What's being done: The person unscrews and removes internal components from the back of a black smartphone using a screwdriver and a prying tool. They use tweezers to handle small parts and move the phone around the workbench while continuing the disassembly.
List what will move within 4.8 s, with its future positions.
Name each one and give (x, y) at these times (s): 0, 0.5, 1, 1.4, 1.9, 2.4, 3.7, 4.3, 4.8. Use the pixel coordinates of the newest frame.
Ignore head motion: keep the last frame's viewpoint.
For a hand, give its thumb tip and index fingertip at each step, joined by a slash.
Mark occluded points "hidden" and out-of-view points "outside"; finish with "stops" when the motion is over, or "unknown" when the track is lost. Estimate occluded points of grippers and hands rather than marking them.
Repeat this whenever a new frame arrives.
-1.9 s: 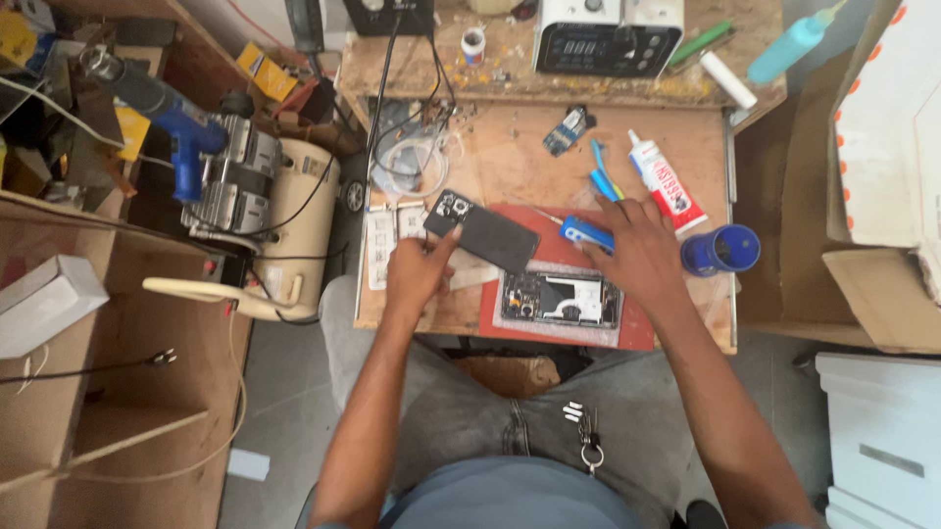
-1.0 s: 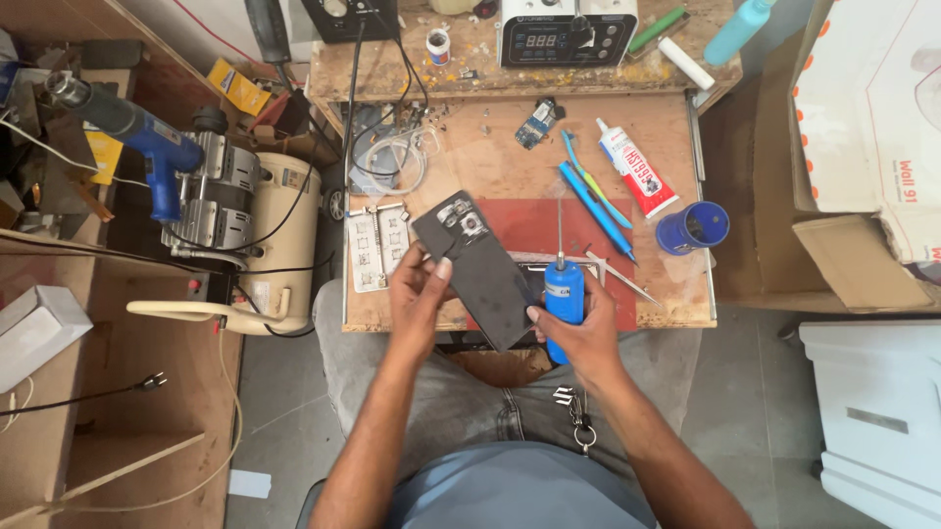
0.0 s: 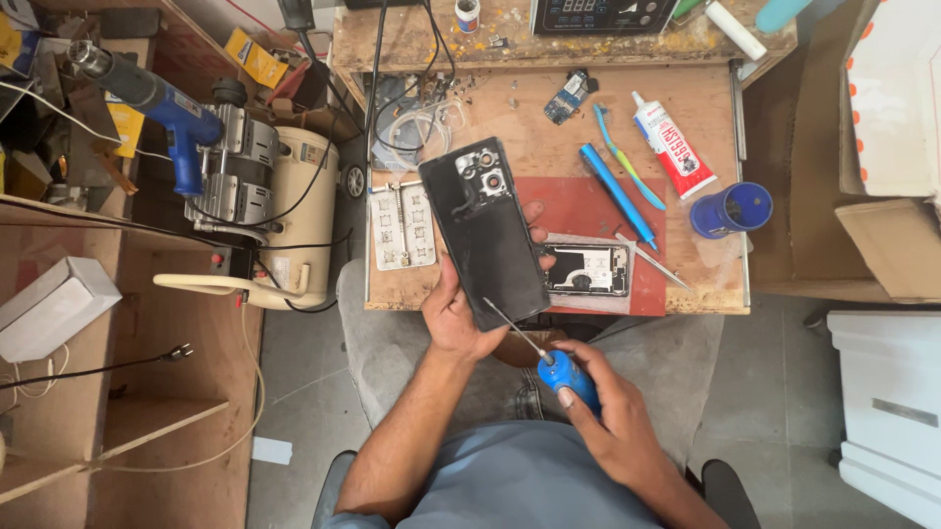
black phone back cover: (485, 232) (464, 227) (471, 229) (466, 231) (477, 230) (466, 230) (467, 232) (476, 233) (499, 243)
left hand: (436, 253)/(500, 198) (405, 252)/(486, 192) (403, 252)/(496, 197) (410, 240)/(493, 197) (424, 236)/(501, 199) (414, 236)/(479, 189) (414, 239)/(484, 193) (425, 232)/(497, 196) (453, 228)/(526, 220)
right hand: (563, 391)/(563, 347) (544, 391)/(547, 343) (555, 388)/(550, 338) (553, 386)/(548, 338) (556, 389)/(554, 338) (563, 394)/(560, 344) (567, 393)/(563, 343) (574, 390)/(569, 340) (578, 387)/(573, 341)

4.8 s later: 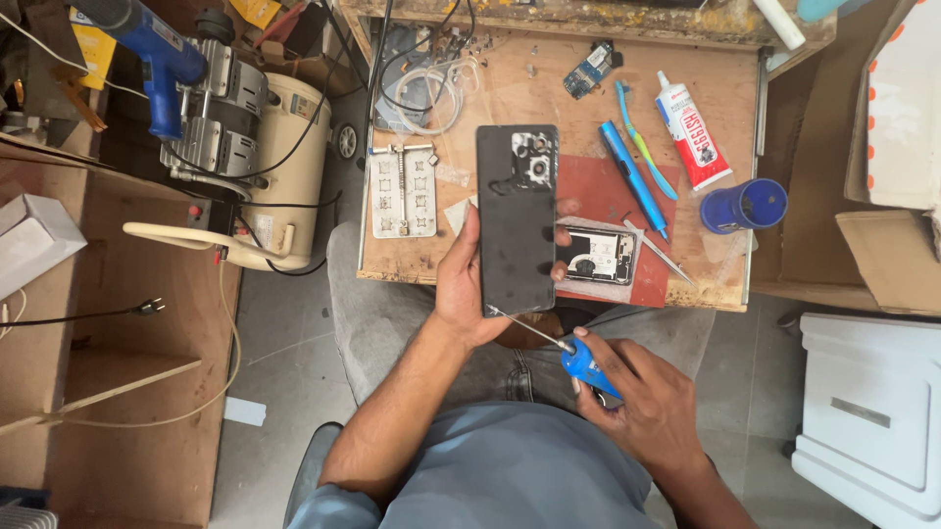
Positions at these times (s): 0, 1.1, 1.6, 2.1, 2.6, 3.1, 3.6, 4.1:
black phone back cover: (516, 220) (538, 237) (537, 238) (536, 239) (539, 243) (534, 238) (530, 232) (552, 290)
blue electric screwdriver tool: (585, 364) (611, 363) (620, 364) (636, 367) (644, 365) (644, 363) (646, 365) (632, 320)
left hand: (466, 200)/(547, 198) (491, 207)/(570, 210) (488, 209)/(567, 212) (490, 210)/(567, 213) (497, 213)/(572, 223) (489, 209)/(567, 214) (486, 198)/(564, 207) (569, 235)/(576, 310)
right hand: (580, 376)/(581, 329) (613, 380)/(603, 328) (626, 383)/(613, 331) (640, 383)/(626, 333) (652, 385)/(634, 337) (648, 383)/(632, 334) (651, 387)/(639, 334) (645, 325)/(613, 289)

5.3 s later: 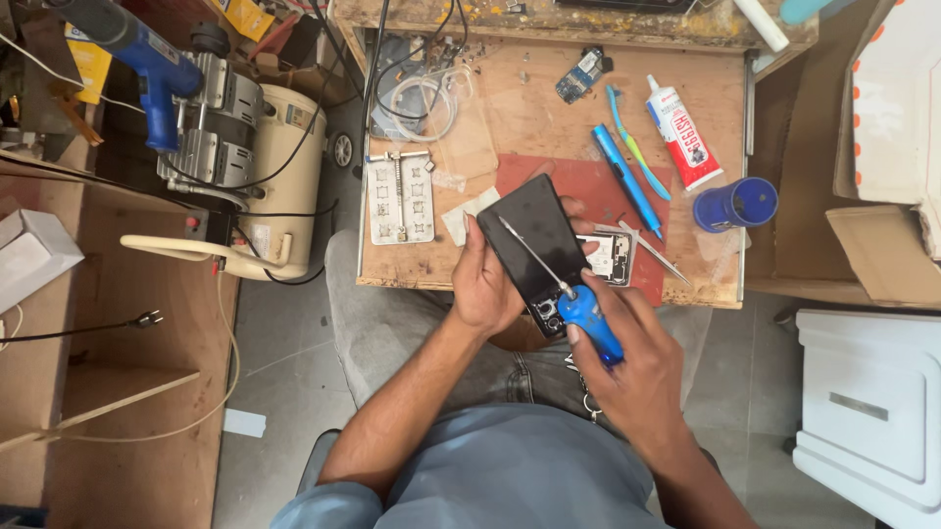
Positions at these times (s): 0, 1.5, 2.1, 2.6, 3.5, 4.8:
blue electric screwdriver tool: (587, 317) (572, 323) (569, 328) (572, 333) (572, 333) (576, 343)
left hand: (461, 210)/(552, 180) (473, 225)/(561, 176) (474, 220)/(559, 176) (470, 223)/(561, 177) (471, 225)/(560, 182) (462, 221)/(551, 172)
right hand: (574, 328)/(588, 277) (559, 335)/(571, 281) (557, 339)/(571, 285) (561, 347)/(570, 292) (561, 349)/(571, 292) (564, 357)/(576, 304)

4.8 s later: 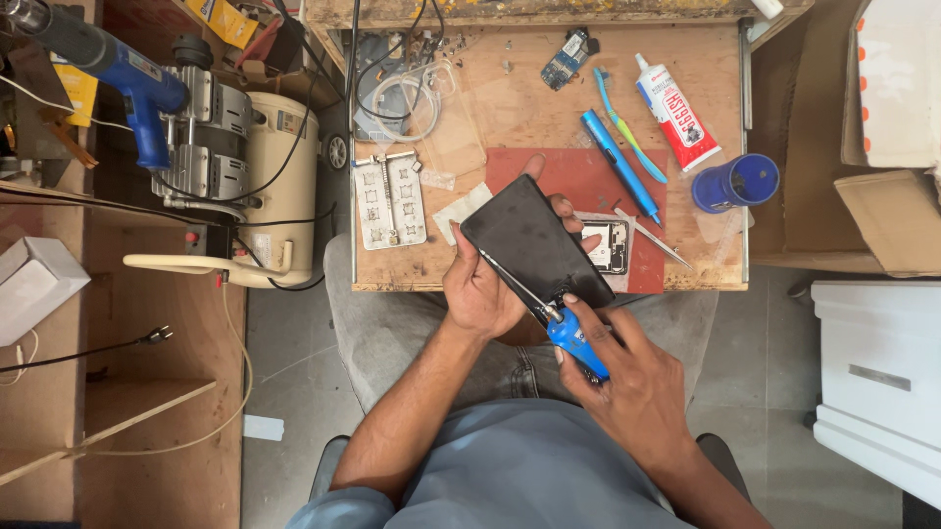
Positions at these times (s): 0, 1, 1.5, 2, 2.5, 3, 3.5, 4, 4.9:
black phone back cover: (537, 251) (530, 249) (527, 249) (522, 247) (518, 245) (515, 243) stops
left hand: (445, 223)/(535, 165) (439, 220)/(522, 166) (436, 219)/(516, 164) (431, 218)/(508, 157) (427, 218)/(503, 158) (423, 216)/(497, 152) (422, 216)/(495, 152) (423, 221)/(496, 154) (416, 217)/(485, 150)

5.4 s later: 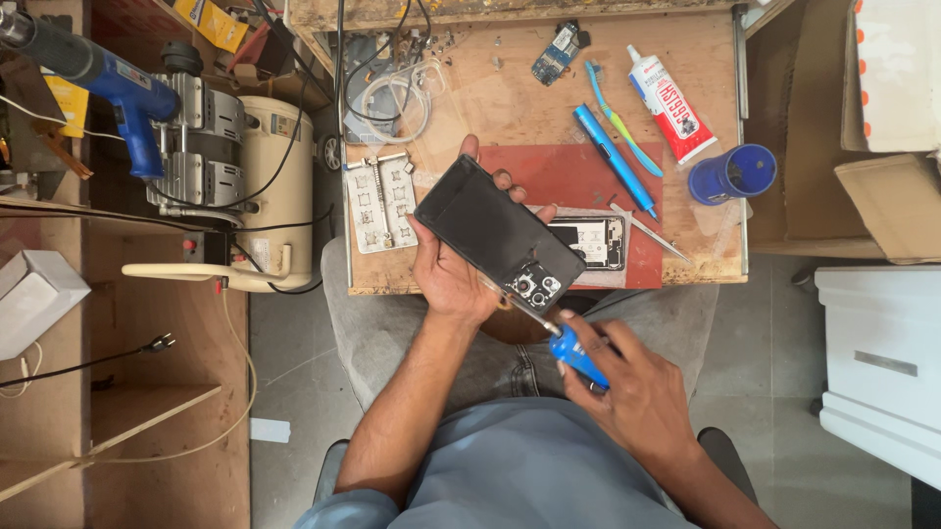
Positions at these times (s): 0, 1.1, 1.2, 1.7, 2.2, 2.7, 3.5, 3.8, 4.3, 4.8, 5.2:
black phone back cover: (498, 235) (506, 234) (502, 236) (501, 236) (499, 235) (497, 233) (487, 229) stops
blue electric screwdriver tool: (575, 353) (569, 347) (568, 347) (571, 348) (574, 350) (581, 353) (587, 360) stops
left hand: (400, 214)/(470, 145) (407, 215)/(479, 148) (403, 218)/(476, 143) (404, 218)/(476, 150) (401, 219)/(475, 145) (399, 216)/(469, 147) (386, 213)/(455, 143) (381, 213)/(452, 144) (373, 209)/(443, 141) (382, 215)/(454, 147) (379, 212)/(447, 139)
right hand: (567, 370)/(568, 315) (560, 359)/(566, 307) (558, 360)/(565, 308) (561, 363)/(567, 310) (567, 365)/(570, 313) (573, 367)/(575, 317) (581, 375)/(582, 324) (582, 378)/(584, 328) (584, 380)/(586, 330) (578, 368)/(580, 319) (580, 374)/(581, 323)

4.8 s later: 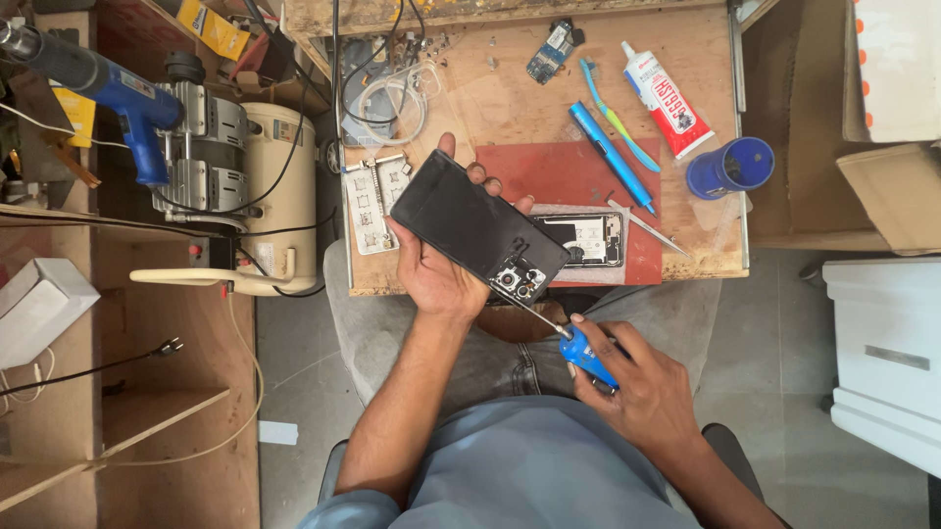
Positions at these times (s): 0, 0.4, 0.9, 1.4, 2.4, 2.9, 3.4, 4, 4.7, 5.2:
black phone back cover: (479, 228) (477, 226) (468, 225) (466, 223) (464, 224) (453, 224) stops
blue electric screwdriver tool: (584, 354) (586, 357) (597, 364) (598, 365) (598, 365) (587, 369) (577, 365) (616, 347) (619, 331) (613, 341)
left hand: (376, 216)/(447, 146) (373, 213)/(440, 139) (366, 213)/(429, 137) (362, 213)/(425, 137) (358, 217)/(419, 140) (343, 236)/(396, 146) (343, 243)/(396, 147) (341, 224)/(399, 138) (340, 210)/(405, 134) (340, 213)/(406, 136)
right hand: (577, 366)/(578, 316) (579, 371)/(580, 320) (590, 378)/(590, 330) (593, 381)/(592, 330) (591, 381)/(593, 331) (578, 382)/(583, 332) (569, 379)/(575, 328) (604, 359)/(614, 311) (608, 340)/(616, 293) (601, 352)/(608, 305)

